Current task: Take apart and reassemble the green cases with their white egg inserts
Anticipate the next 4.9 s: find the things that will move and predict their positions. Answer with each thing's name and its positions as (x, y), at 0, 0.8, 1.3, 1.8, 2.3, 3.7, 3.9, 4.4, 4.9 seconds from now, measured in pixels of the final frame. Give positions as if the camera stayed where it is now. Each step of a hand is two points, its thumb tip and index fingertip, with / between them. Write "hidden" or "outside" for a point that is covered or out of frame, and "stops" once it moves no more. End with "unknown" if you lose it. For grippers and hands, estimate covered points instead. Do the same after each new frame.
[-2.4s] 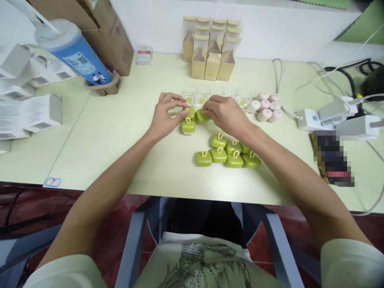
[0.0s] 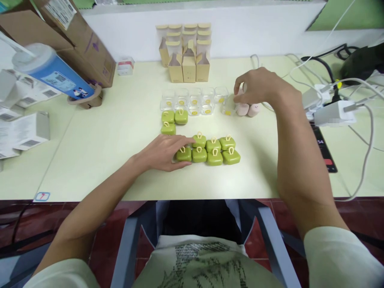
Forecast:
green case with loop: (184, 154) (185, 154) (184, 153) (183, 141) (176, 124) (189, 135) (190, 133) stops
white egg insert: (231, 101) (231, 101) (231, 101) (231, 101) (254, 67) (197, 139) stops
clear plastic cover with yellow sticker: (227, 108) (221, 109) stops
left hand: (190, 160)/(195, 143) (190, 160)/(196, 143) (190, 159)/(196, 142) (191, 150)/(191, 134) (168, 130)/(179, 111) (190, 151)/(193, 122) (188, 145)/(194, 124) (186, 137)/(193, 124) (189, 135)/(198, 128)
right hand: (235, 100)/(237, 99) (217, 101)/(219, 97) (222, 99)/(217, 94) (237, 90)/(241, 82) (238, 72)/(240, 54) (192, 152)/(185, 134) (189, 154)/(185, 136) (184, 151)/(183, 135) (182, 148)/(183, 135)

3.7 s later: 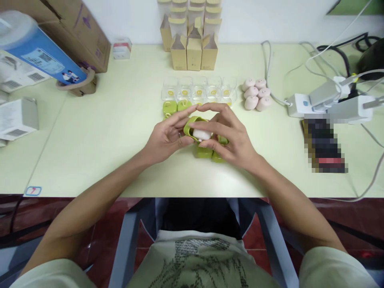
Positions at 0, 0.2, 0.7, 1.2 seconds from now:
left hand: (195, 146)/(198, 113) (193, 139)/(199, 115) (190, 130)/(199, 115) (194, 128)/(203, 120)
right hand: (198, 147)/(190, 127) (194, 149)/(189, 128) (189, 145)/(188, 127) (186, 142)/(187, 128)

